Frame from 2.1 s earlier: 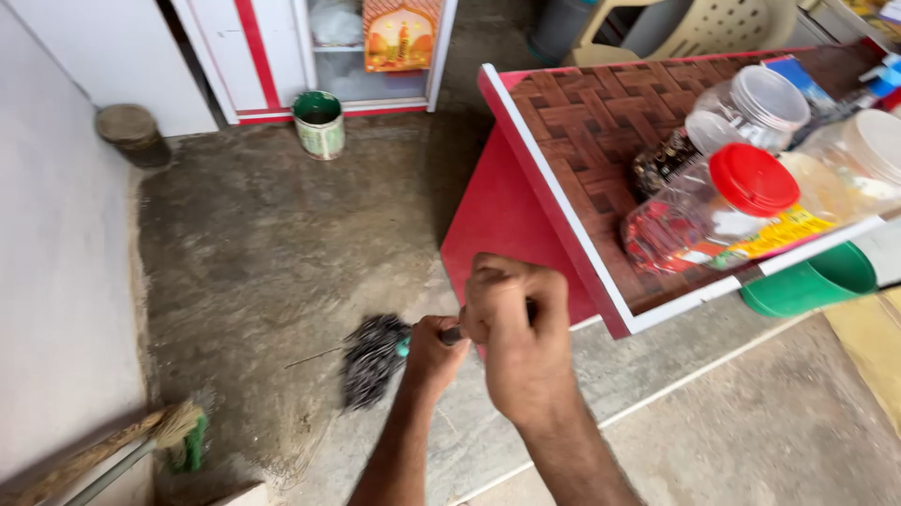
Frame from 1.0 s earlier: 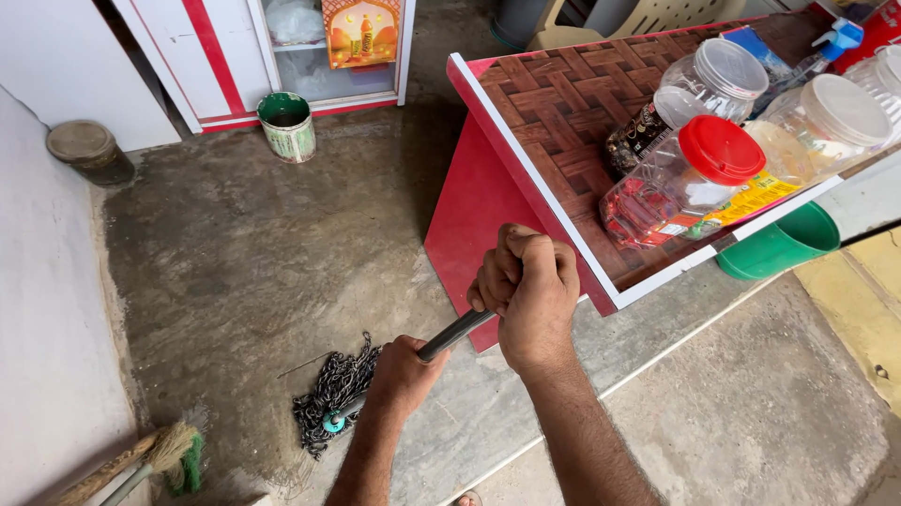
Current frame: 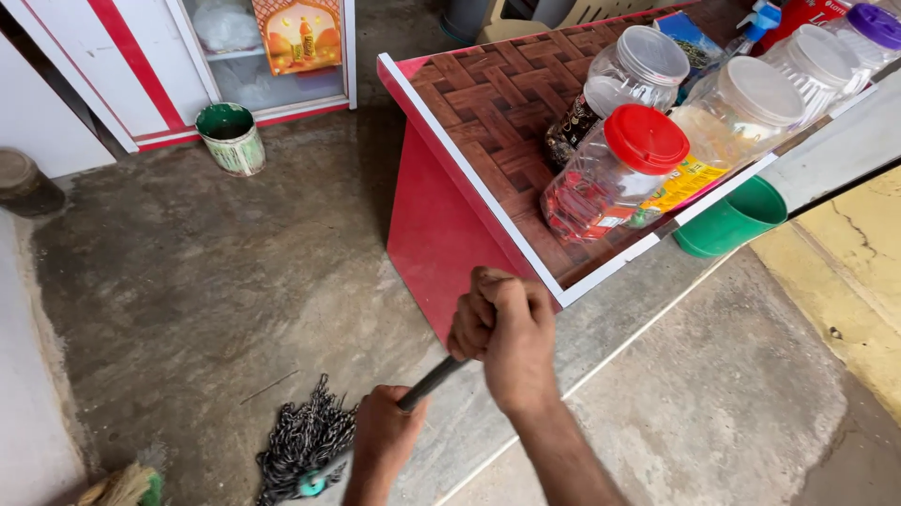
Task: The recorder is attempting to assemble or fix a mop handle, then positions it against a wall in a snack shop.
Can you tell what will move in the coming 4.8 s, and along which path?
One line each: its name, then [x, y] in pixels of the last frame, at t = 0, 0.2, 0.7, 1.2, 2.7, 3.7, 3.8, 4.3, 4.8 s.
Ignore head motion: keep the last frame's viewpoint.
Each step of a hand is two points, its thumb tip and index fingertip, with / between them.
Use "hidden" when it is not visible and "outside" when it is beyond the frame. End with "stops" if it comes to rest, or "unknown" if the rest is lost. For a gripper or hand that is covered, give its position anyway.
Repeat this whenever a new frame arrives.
string mop with dark handle: [313, 471] [387, 430] [450, 402] [419, 430] outside outside outside outside outside
left hand: [429, 389]/[407, 420] [476, 373]/[458, 398] [515, 363]/[495, 383] [480, 395]/[463, 417] outside/[483, 482] outside outside outside [558, 493]/outside
right hand: [488, 282]/[498, 318] [548, 273]/[566, 319] [580, 300]/[592, 342] [530, 368]/[520, 398] outside outside outside outside outside

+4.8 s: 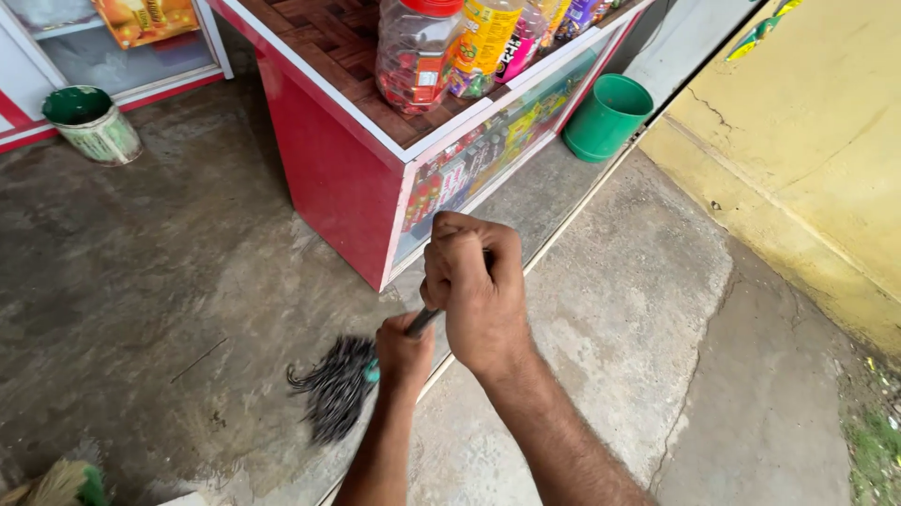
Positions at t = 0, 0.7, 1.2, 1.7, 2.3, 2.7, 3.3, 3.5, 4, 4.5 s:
string mop with dark handle: [359, 375] [327, 390] [250, 484] [288, 460] [464, 286] [498, 277] [527, 236] [537, 234] [556, 172] [592, 154]
left hand: [428, 315]/[418, 334] [404, 319]/[393, 352] [345, 365]/[338, 404] [382, 354]/[377, 392] [517, 288]/[504, 297] [549, 289]/[532, 301] [535, 264]/[526, 273] [546, 260]/[535, 267] [557, 238]/[545, 241] [603, 212]/[591, 211]
right hand: [447, 231]/[457, 278] [400, 191]/[416, 235] [346, 224]/[368, 261] [412, 232]/[424, 263] [531, 263]/[541, 287] [568, 270]/[556, 302] [548, 252]/[546, 267] [562, 281]/[571, 261] [561, 236]/[579, 205] [623, 192]/[635, 161]

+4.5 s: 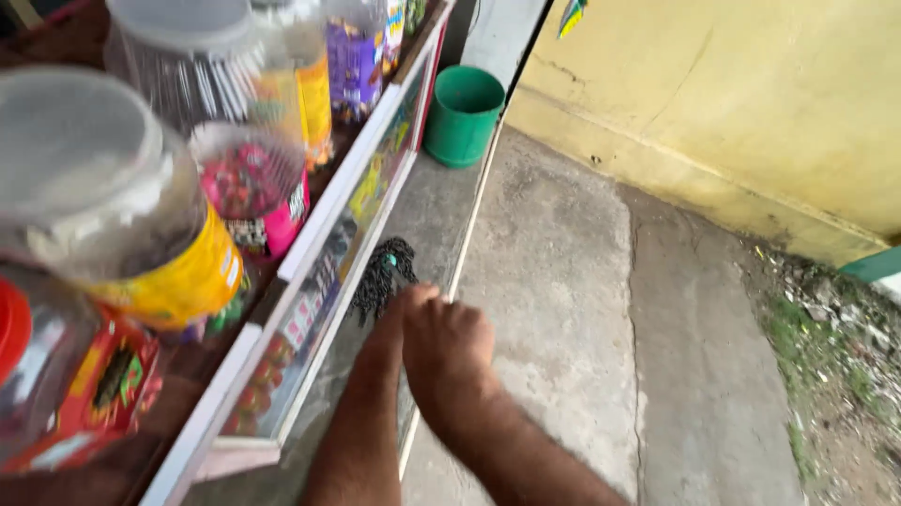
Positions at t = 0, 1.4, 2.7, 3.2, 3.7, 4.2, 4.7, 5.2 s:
string mop with dark handle: [387, 267] [412, 163] [351, 265] [337, 281] [327, 369] [397, 290] [443, 213] [462, 131]
left hand: [444, 307]/[431, 311] [433, 227]/[432, 233] [391, 295]/[382, 290] [375, 323]/[355, 312] [267, 415]/[313, 391] [380, 362]/[387, 336] [400, 248]/[425, 268] [435, 175]/[459, 173]
right hand: [434, 343]/[432, 288] [428, 189]/[432, 188] [366, 275]/[382, 263] [334, 352]/[356, 341] [228, 484]/[256, 481] [336, 396]/[357, 424] [400, 231]/[405, 267] [437, 125]/[438, 156]

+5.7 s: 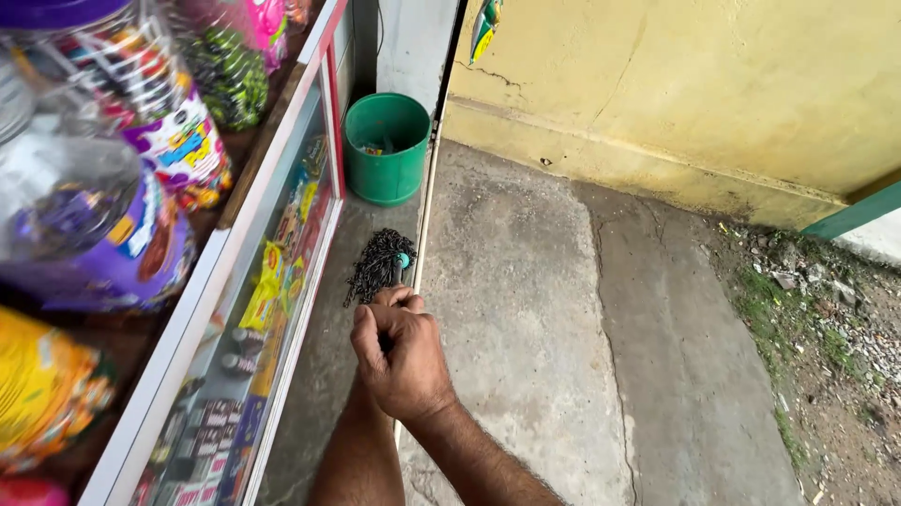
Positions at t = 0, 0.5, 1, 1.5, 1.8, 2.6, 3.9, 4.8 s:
string mop with dark handle: [391, 260] [399, 175] [387, 151] [346, 163] [338, 159] [311, 132] [314, 116] [279, 183]
left hand: [381, 314]/[403, 292] [385, 225]/[399, 214] [397, 191]/[409, 201] [402, 182]/[391, 198] [400, 172]/[387, 185] [391, 124]/[374, 155] [386, 138]/[373, 156] [325, 164]/[328, 166]
right hand: [361, 311]/[372, 344] [368, 162]/[380, 199] [374, 125]/[386, 163] [386, 94]/[391, 135] [367, 72]/[379, 114] outside/[366, 53] [349, 50]/[355, 73] [269, 101]/[276, 132]

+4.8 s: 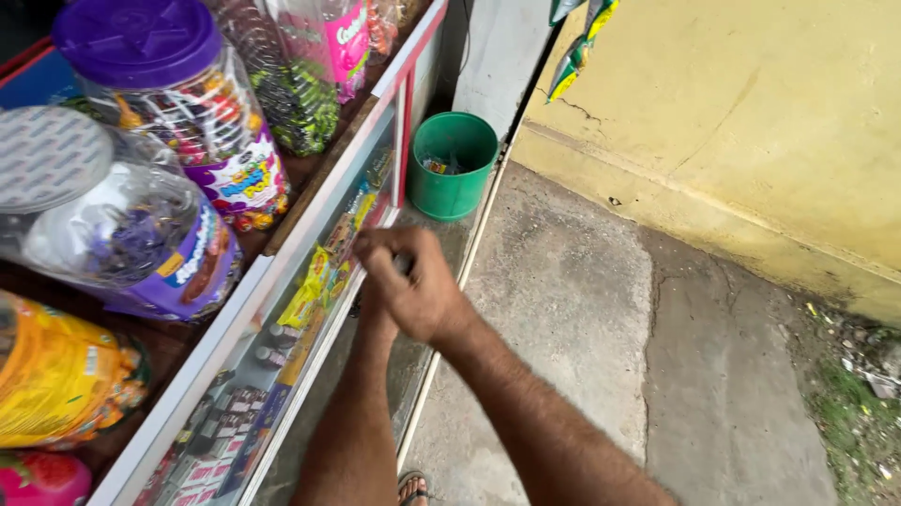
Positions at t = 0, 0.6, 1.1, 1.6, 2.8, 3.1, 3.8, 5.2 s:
string mop with dark handle: [358, 302] [335, 417] [355, 318] [341, 425] outside outside hidden hidden
left hand: [407, 262]/[410, 256] [409, 299]/[403, 325] [419, 246]/[416, 264] [370, 325]/[361, 354] outside outside outside unknown
right hand: [366, 255]/[367, 279] [398, 164]/[399, 200] [372, 174]/[388, 207] [301, 209]/[320, 236] outside unknown

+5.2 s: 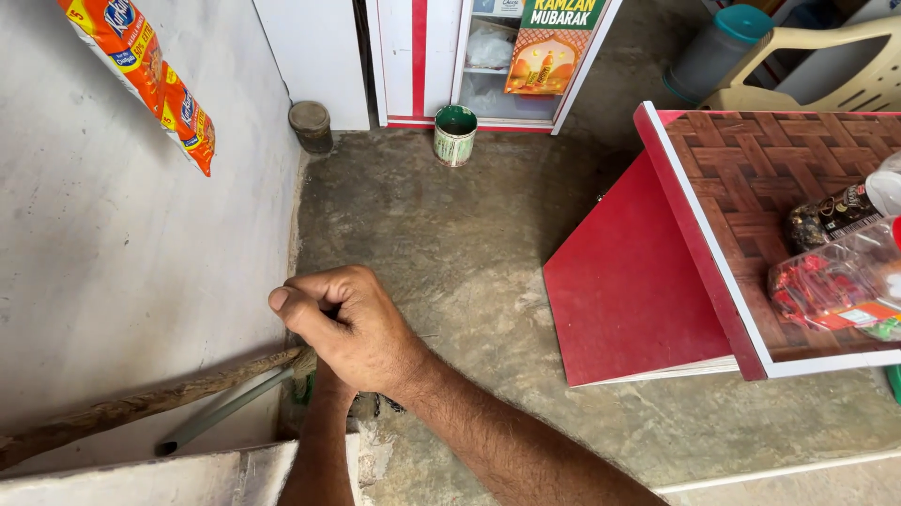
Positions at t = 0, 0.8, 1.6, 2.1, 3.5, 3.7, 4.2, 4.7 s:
string mop with dark handle: [369, 403] [357, 348] [277, 351] [345, 396] [353, 381] [352, 383] [359, 364] [359, 351]
left hand: [360, 307]/[367, 290] [306, 311]/[318, 299] [290, 356]/[297, 349] [296, 363]/[302, 359] [315, 343]/[324, 347] [296, 352]/[315, 349] [310, 334]/[309, 340] [315, 325]/[303, 332]
right hand: [280, 301]/[321, 338] [180, 363]/[245, 383] [177, 334]/[238, 361] [190, 355]/[247, 367] [184, 384]/[248, 374] [185, 396]/[242, 387] [190, 372]/[242, 367] [205, 351]/[254, 346]

